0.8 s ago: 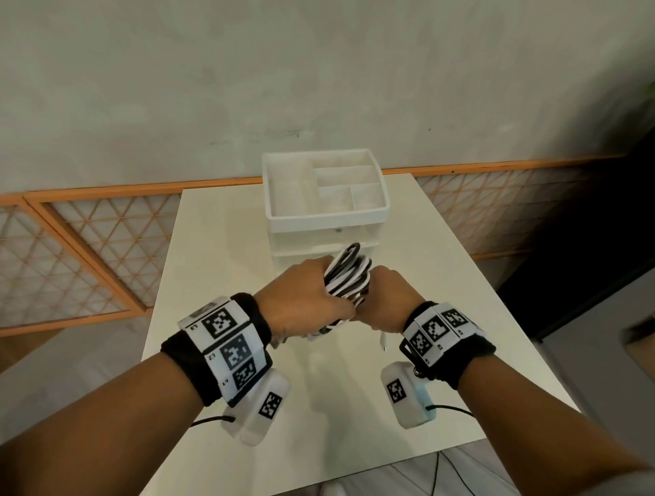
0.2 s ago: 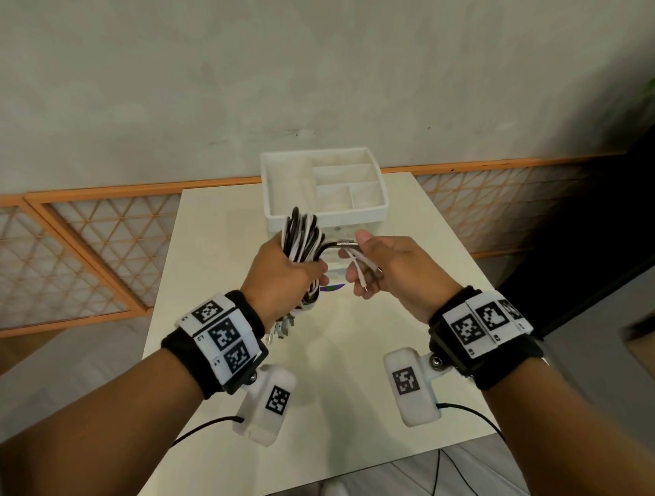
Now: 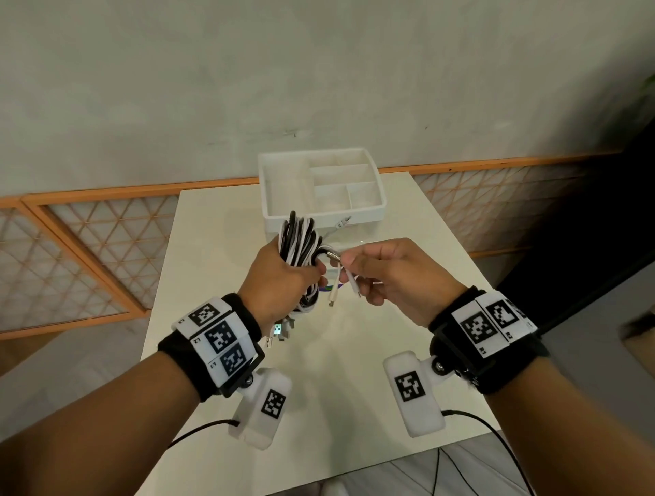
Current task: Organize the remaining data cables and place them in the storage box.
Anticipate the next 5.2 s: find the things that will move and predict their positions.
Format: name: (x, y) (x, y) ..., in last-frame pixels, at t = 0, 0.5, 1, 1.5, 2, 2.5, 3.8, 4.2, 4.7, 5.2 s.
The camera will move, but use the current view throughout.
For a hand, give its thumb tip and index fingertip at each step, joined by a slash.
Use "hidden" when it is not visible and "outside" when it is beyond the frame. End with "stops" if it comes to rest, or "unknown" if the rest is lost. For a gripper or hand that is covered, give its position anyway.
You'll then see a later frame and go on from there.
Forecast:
bundle of black and white data cables: (301, 264) (305, 266) (309, 261) (305, 262) (315, 272) (309, 264) (312, 260) (323, 269) (326, 283) (322, 285)
left hand: (316, 269)/(317, 261) (327, 278)/(336, 269) (343, 244)/(335, 262) (321, 259)/(333, 265) (348, 269)/(344, 272) (335, 247)/(340, 254) (329, 263)/(335, 253) (337, 271)/(343, 263) (345, 276)/(351, 267) (329, 303)/(345, 277)
right hand: (345, 261)/(339, 273) (340, 259)/(335, 265) (334, 265)/(319, 259) (330, 263)/(320, 247) (332, 282)/(357, 278) (343, 265)/(344, 253) (336, 263)/(340, 243) (331, 278)/(344, 238) (324, 285)/(337, 231) (325, 283)/(340, 258)

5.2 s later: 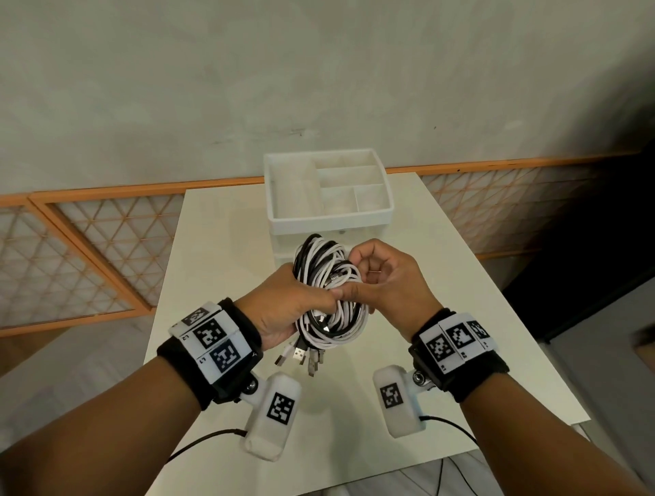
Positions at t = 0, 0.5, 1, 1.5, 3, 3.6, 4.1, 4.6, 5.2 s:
bundle of black and white data cables: (329, 292) (338, 273) (349, 280) (318, 278) (358, 265) (366, 267) (379, 257) (341, 249) (327, 276)
translucent storage box drawer: hidden hidden hidden (331, 266) (331, 266) (331, 266) (335, 268) (327, 275) (332, 282)
left hand: (335, 312)/(352, 284) (354, 290)/(368, 276) (370, 302)/(366, 278) (336, 289)/(333, 277) (374, 271)/(363, 264) (378, 275)/(359, 268) (349, 270)/(348, 272) (333, 310)/(330, 290) (323, 284)/(318, 246)
right hand: (331, 290)/(347, 265) (327, 309)/(336, 244) (336, 321)/(350, 256) (305, 311)/(319, 260) (349, 288)/(357, 252) (354, 288)/(364, 252) (365, 278)/(375, 239) (334, 275)/(332, 231) (322, 299)/(311, 269)

